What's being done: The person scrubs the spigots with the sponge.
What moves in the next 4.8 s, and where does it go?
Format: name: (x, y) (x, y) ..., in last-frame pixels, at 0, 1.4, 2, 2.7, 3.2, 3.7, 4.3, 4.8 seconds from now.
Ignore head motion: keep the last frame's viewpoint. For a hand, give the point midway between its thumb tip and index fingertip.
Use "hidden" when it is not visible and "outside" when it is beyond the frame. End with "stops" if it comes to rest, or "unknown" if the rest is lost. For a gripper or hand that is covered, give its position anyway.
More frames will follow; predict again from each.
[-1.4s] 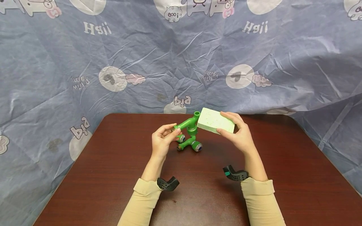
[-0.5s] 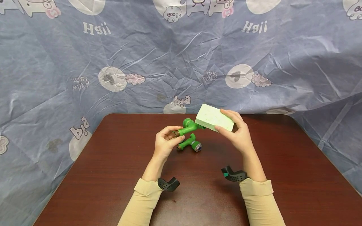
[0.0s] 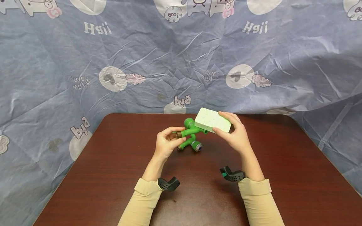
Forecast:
light green sponge: (213, 121) (216, 123) (215, 123) (213, 124) (213, 124) (211, 125) (205, 126) (215, 122)
green spigot: (192, 130) (189, 125) (189, 123) (188, 123) (187, 126) (187, 128) (185, 128) (186, 125)
left hand: (189, 134) (181, 126) (184, 128) (182, 127) (179, 125) (180, 126) (181, 126) (176, 124)
right hand: (221, 121) (223, 123) (222, 123) (221, 124) (221, 124) (219, 125) (213, 126) (222, 123)

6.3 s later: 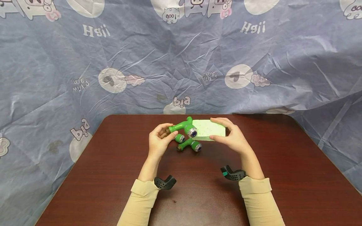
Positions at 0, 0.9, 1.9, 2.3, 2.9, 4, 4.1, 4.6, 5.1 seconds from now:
light green sponge: (208, 130) (214, 122) (218, 117) (209, 121) (215, 116) (208, 124) (208, 124) (199, 131) (197, 132)
green spigot: (185, 126) (185, 126) (186, 127) (187, 131) (190, 129) (189, 136) (187, 138) (183, 141) (180, 140)
right hand: (215, 128) (221, 122) (227, 117) (218, 122) (223, 118) (216, 125) (215, 125) (206, 132) (203, 133)

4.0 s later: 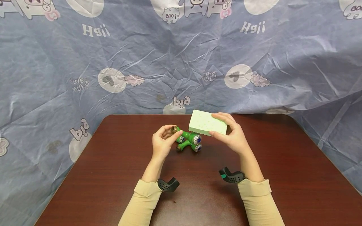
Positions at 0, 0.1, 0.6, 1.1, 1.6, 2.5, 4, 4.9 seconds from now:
light green sponge: (208, 124) (208, 124) (199, 131) (196, 132) (203, 127) (201, 126) (199, 129) (199, 125)
green spigot: (189, 136) (187, 138) (182, 141) (179, 140) (183, 136) (183, 138) (181, 135) (182, 133)
right hand: (216, 125) (215, 125) (206, 132) (203, 133) (210, 129) (208, 128) (206, 130) (206, 127)

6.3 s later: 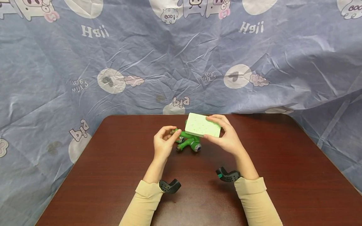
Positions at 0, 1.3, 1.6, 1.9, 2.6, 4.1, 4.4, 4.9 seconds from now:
light green sponge: (203, 126) (213, 122) (209, 124) (200, 127) (201, 128) (205, 124) (208, 124) (211, 123)
green spigot: (187, 135) (185, 129) (186, 129) (181, 132) (182, 133) (184, 129) stops
left hand: (183, 130) (176, 126) (178, 128) (180, 129) (181, 128) (178, 127) stops
right hand: (210, 127) (219, 125) (216, 126) (207, 130) (208, 131) (213, 126) (214, 126) (217, 124)

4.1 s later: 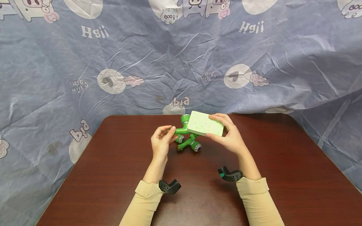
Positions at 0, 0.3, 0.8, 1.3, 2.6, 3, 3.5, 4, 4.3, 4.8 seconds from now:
light green sponge: (205, 124) (208, 124) (211, 123) (209, 126) (210, 125) (215, 119) (213, 119) (203, 122) (198, 124) (201, 125)
right hand: (213, 126) (214, 126) (217, 124) (215, 128) (216, 127) (222, 121) (221, 121) (209, 125) stops

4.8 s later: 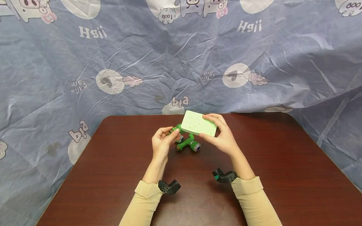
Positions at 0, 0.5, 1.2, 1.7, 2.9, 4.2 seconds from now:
light green sponge: (199, 124) (200, 124) (207, 118) (204, 118) (214, 115) (221, 111)
green spigot: (179, 128) (179, 128) (187, 127) (195, 137) (193, 132) (168, 122)
left hand: (180, 129) (178, 128) (181, 131) (189, 140) (187, 138) (163, 128)
right hand: (206, 126) (207, 126) (215, 120) (213, 120) (222, 116) (229, 114)

